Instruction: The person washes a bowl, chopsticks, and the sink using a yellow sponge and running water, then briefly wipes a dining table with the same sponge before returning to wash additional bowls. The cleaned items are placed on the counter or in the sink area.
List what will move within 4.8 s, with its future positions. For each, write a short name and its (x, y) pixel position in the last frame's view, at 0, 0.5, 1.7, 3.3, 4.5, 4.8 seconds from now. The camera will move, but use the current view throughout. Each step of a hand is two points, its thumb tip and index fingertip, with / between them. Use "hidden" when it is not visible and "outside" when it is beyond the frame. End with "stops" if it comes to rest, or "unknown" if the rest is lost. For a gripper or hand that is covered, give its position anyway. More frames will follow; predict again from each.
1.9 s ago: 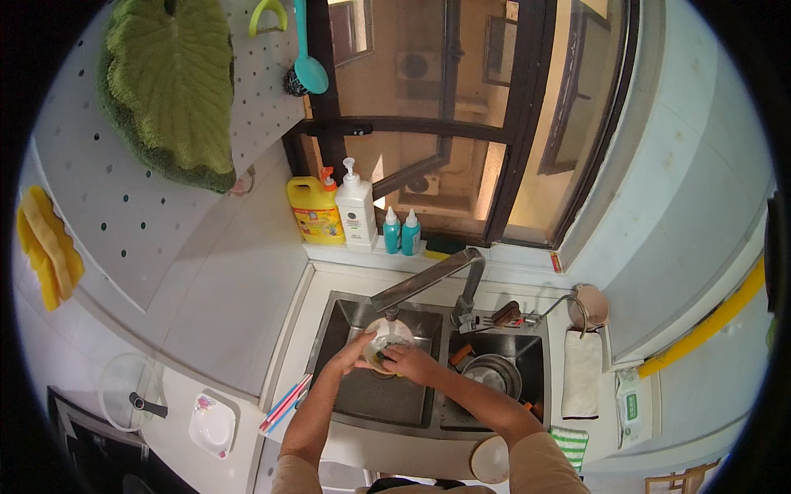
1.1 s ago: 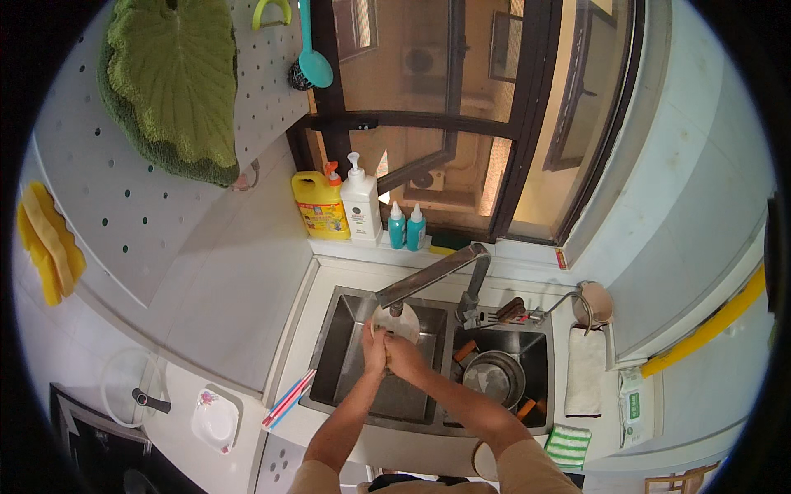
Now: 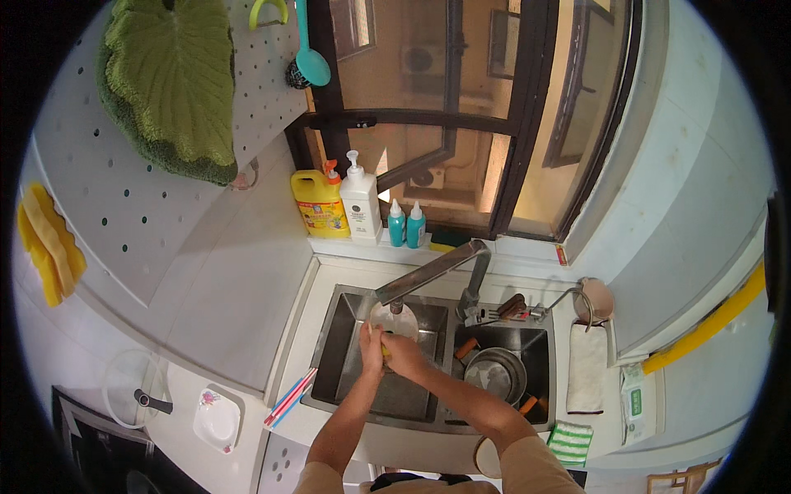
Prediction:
white ceramic bowl: (394, 326) (396, 331) (392, 329) (401, 331) (431, 385) (509, 444)
yellow sponge with green scouring side: (386, 350) (387, 348) (427, 334) (454, 342) (464, 346) (497, 364)
left hand: (378, 327)/(375, 319) (377, 325)/(382, 321) (384, 337)/(389, 333) (384, 342)/(391, 331) (408, 384)/(405, 370) (484, 426)/(485, 420)
right hand: (393, 357)/(383, 342) (396, 354)/(386, 342) (421, 339)/(429, 330) (454, 342)/(458, 333) (462, 347)/(465, 338) (499, 360)/(498, 354)

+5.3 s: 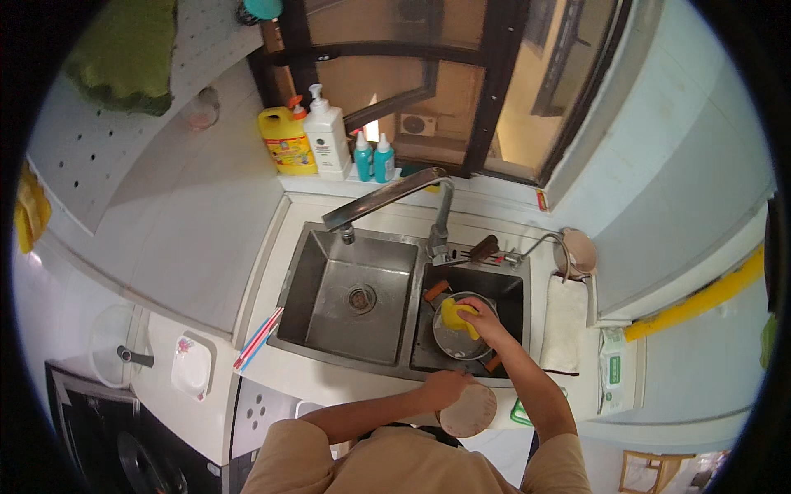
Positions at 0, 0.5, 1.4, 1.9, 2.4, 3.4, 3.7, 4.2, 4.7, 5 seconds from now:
white ceramic bowl: (467, 408) (441, 414) stops
yellow sponge with green scouring side: (459, 316) (398, 304) (377, 282) (358, 252) (374, 249) (412, 243) (364, 276) (371, 269) (363, 280) (362, 272)
bunch of colorful chopsticks: (258, 340) (257, 339) (335, 297) (354, 297) (357, 298) (346, 293) (353, 291) (363, 294) (357, 283) (347, 287)
left hand: (462, 392)/(468, 380) (278, 342)/(272, 326) (348, 301)/(354, 304) (369, 291)/(367, 290) (373, 306)/(370, 302) (361, 286)/(366, 289) (364, 282)/(367, 286) (371, 290)/(379, 297) (363, 292)/(368, 302) (356, 295)/(360, 304)
right hand: (458, 312)/(457, 305) (396, 297)/(396, 293) (376, 281)/(380, 267) (358, 260)/(357, 241) (381, 250)/(381, 242) (414, 235)/(410, 230) (374, 265)/(366, 265) (368, 260)/(370, 263) (363, 268)/(364, 275) (362, 266)/(364, 269)

